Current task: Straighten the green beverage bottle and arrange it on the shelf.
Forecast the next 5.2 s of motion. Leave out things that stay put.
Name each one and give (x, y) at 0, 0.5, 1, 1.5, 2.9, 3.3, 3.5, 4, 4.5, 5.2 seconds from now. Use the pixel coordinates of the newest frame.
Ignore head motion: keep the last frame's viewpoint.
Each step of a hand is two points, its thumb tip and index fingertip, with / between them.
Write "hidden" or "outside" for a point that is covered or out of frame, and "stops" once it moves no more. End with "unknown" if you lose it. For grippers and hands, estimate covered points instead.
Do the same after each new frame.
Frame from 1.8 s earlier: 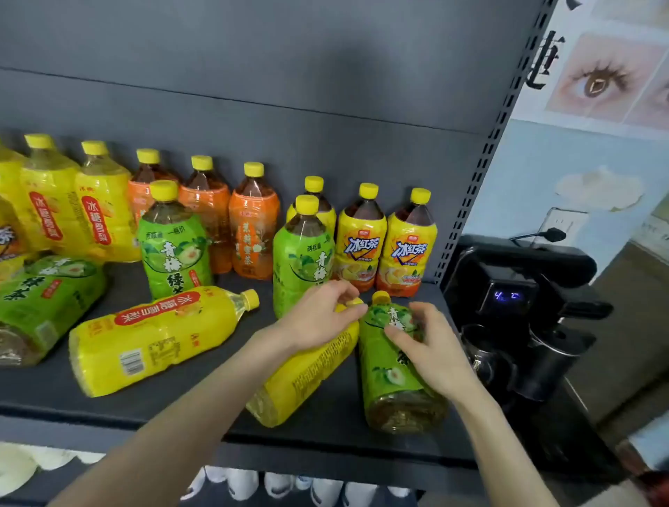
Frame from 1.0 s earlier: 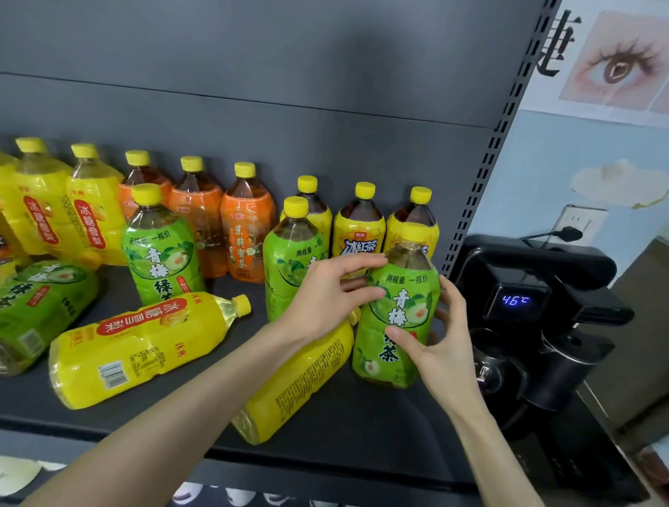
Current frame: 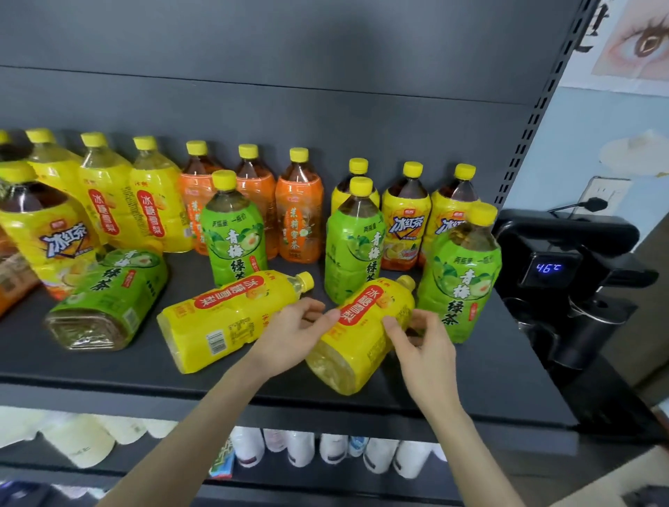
yellow pear drink bottle: (362, 332) (360, 333) (344, 291) (350, 279) (369, 283) stops
yellow pear drink bottle: (230, 317) (230, 317) (230, 317) (230, 317) (235, 320) (227, 285) (233, 275) (227, 271) (243, 277) (243, 277)
left hand: (337, 310)/(329, 307) (333, 327)/(339, 328) (322, 344)/(313, 304) (330, 331)/(317, 288) (189, 302)/(204, 312) (181, 329)/(187, 297) (197, 328)/(200, 293) (171, 314)/(177, 300) (64, 287)/(65, 284) (68, 287)/(107, 292)
right hand: (385, 316)/(403, 310) (368, 309)/(398, 300) (342, 305)/(370, 253) (349, 302)/(376, 250) (218, 297)/(263, 293) (200, 296)/(245, 242) (194, 295)/(237, 237) (206, 297)/(236, 249) (120, 290)/(117, 281) (113, 263)/(129, 271)

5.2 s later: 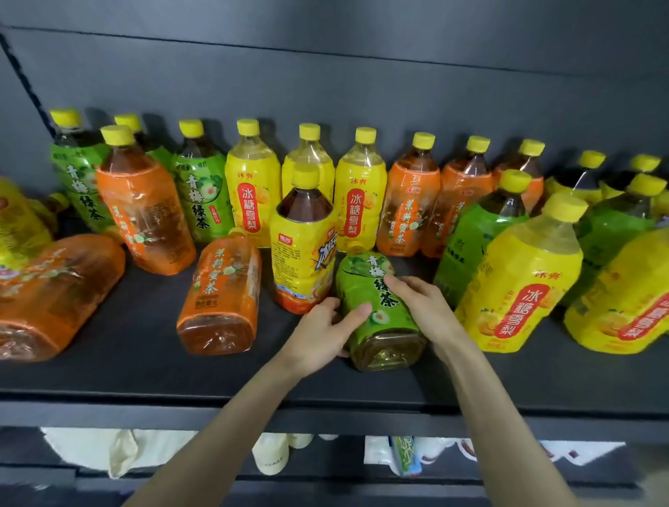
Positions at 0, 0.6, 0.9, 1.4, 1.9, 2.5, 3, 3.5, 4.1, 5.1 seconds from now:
green plum tea bottle: (376, 308) (383, 265) (379, 263) (387, 280) stops
orange jasmine tea bottle: (222, 293) (222, 293) (222, 293) (222, 293) (222, 293) (220, 293) (209, 252) (222, 248) stops
orange jasmine tea bottle: (54, 295) (54, 295) (54, 295) (54, 295) (54, 295) (54, 295) (54, 295) (54, 295) (54, 295) (24, 288)
left hand: (371, 304)/(360, 304) (361, 308)/(350, 251) (351, 306)/(342, 254) (326, 306)/(331, 297) (187, 293)/(188, 289) (199, 270)/(213, 275) (179, 270)/(184, 228) (187, 278)/(184, 235) (51, 281)/(63, 276) outside/(33, 276)
right hand: (383, 274)/(380, 280) (393, 288)/(411, 243) (389, 295)/(412, 240) (402, 303)/(397, 294) (262, 294)/(262, 291) (213, 295)/(225, 286) (198, 307)/(233, 261) (217, 308)/(243, 266) (166, 302)/(169, 292) (7, 282)/(31, 273)

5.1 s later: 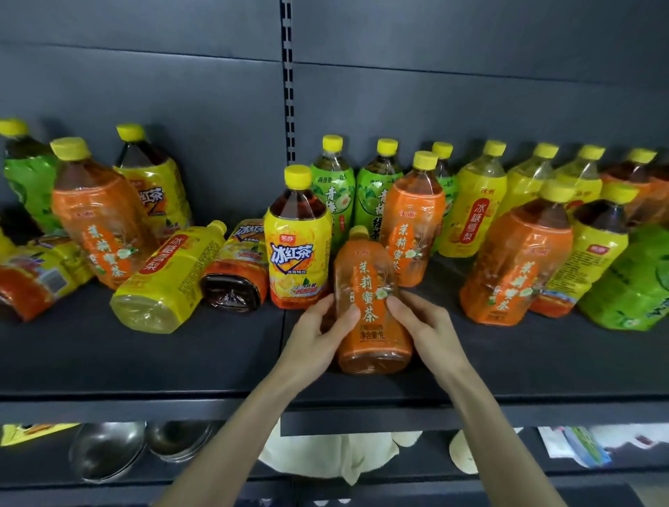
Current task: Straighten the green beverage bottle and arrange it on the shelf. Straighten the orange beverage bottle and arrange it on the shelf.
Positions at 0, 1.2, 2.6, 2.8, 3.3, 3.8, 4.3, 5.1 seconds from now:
orange jasmine tea bottle: (369, 303) (390, 261) stops
iced black tea bottle with yellow label: (238, 266) (238, 266) (237, 259) (243, 259) (243, 259) (225, 245) (226, 248) (229, 242)
left hand: (360, 310)/(357, 292) (346, 315)/(347, 310) (230, 225)/(228, 215) (245, 224)/(237, 222) (253, 226)/(246, 217) (217, 233)/(211, 194) (205, 259)/(194, 210) (132, 262)/(146, 273)
right hand: (389, 298)/(383, 289) (409, 309)/(409, 302) (228, 261)/(260, 278) (231, 263)/(255, 289) (230, 272)/(256, 279) (222, 306)/(255, 273) (236, 297)/(261, 272) (181, 282)/(192, 285)

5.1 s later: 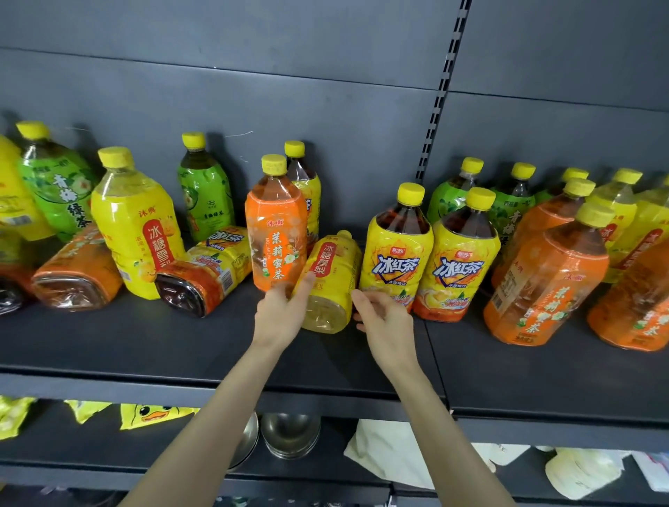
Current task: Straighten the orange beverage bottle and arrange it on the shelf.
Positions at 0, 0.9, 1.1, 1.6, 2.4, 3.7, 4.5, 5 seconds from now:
yellow pear drink bottle: (329, 282) (324, 264) (322, 261) (330, 267) stops
iced black tea bottle with yellow label: (206, 270) (206, 270) (206, 270) (206, 270) (201, 266) (196, 258) (200, 251) (200, 251)
left hand: (310, 268)/(304, 278) (305, 321)/(300, 289) (304, 320)/(298, 284) (291, 321)/(294, 304) (158, 284)/(155, 275) (170, 310)/(169, 264) (121, 286)/(132, 283) outside/(1, 260)
right hand: (354, 289)/(352, 292) (330, 301)/(345, 265) (327, 306)/(344, 266) (339, 309)/(341, 297) (205, 274)/(218, 272) (189, 263)/(223, 218) (199, 286)/(209, 278) (86, 272)/(97, 270)

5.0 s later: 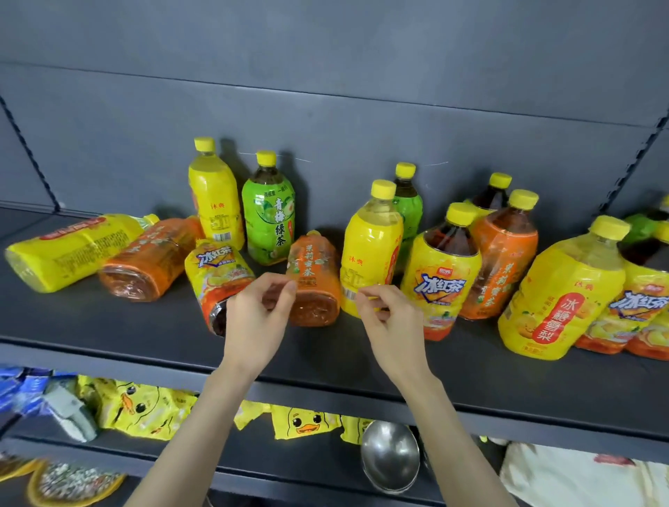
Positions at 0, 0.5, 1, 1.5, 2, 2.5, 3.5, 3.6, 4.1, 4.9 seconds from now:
orange jasmine tea bottle: (313, 278) (304, 275) (303, 278) (301, 248) (305, 245) stops
iced black tea bottle with yellow label: (219, 282) (219, 282) (219, 282) (219, 282) (219, 282) (219, 282) (213, 244) (217, 241) (224, 235) (227, 236)
left hand: (290, 280)/(295, 280) (284, 252)/(280, 245) (305, 252)/(288, 265) (290, 250)/(282, 213) (284, 259)/(278, 227) (213, 263)/(206, 257) (194, 239)/(189, 198) (194, 243)/(192, 200) (196, 238)/(190, 196) (111, 240)/(119, 243)
right hand: (358, 294)/(357, 291) (310, 279)/(337, 282) (291, 284)/(321, 286) (281, 300)/(322, 265) (301, 292)/(331, 265) (273, 286)/(277, 285) (195, 282)/(220, 246) (202, 280)/(229, 246) (211, 276)/(245, 247) (138, 250)/(173, 244)

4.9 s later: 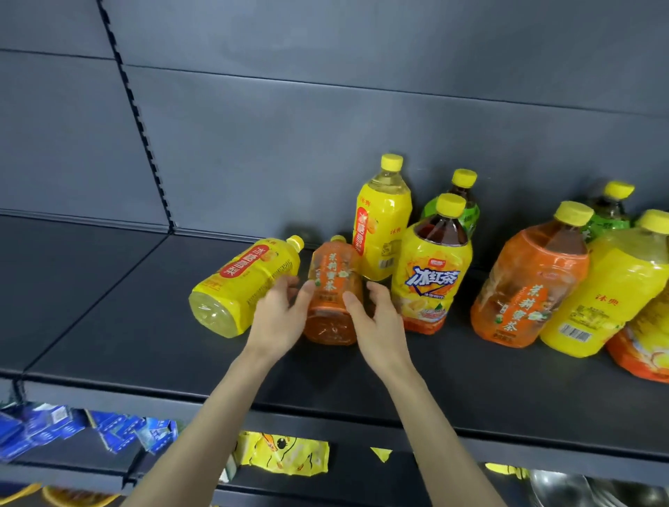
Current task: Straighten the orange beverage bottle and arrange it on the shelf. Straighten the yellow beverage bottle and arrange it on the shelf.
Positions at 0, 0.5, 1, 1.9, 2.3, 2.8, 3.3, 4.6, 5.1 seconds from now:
orange jasmine tea bottle: (333, 290) (333, 284) (342, 253) stops
yellow pear drink bottle: (246, 284) (246, 284) (246, 284) (255, 285) (256, 286) (245, 251) (252, 246) stops
left hand: (308, 278)/(300, 277) (313, 256)/(312, 258) (324, 260)/(319, 232) (236, 260)/(230, 252) (227, 262)/(235, 269) (218, 282)/(223, 256) (232, 287)/(228, 254) (438, 280)/(395, 254) (462, 284)/(415, 259)
right hand: (345, 290)/(361, 277) (329, 290)/(357, 267) (333, 298)/(372, 253) (283, 288)/(290, 281) (261, 263)/(284, 263) (248, 261)/(268, 224) (257, 276)/(276, 230) (535, 312)/(536, 296) (517, 294)/(577, 272)

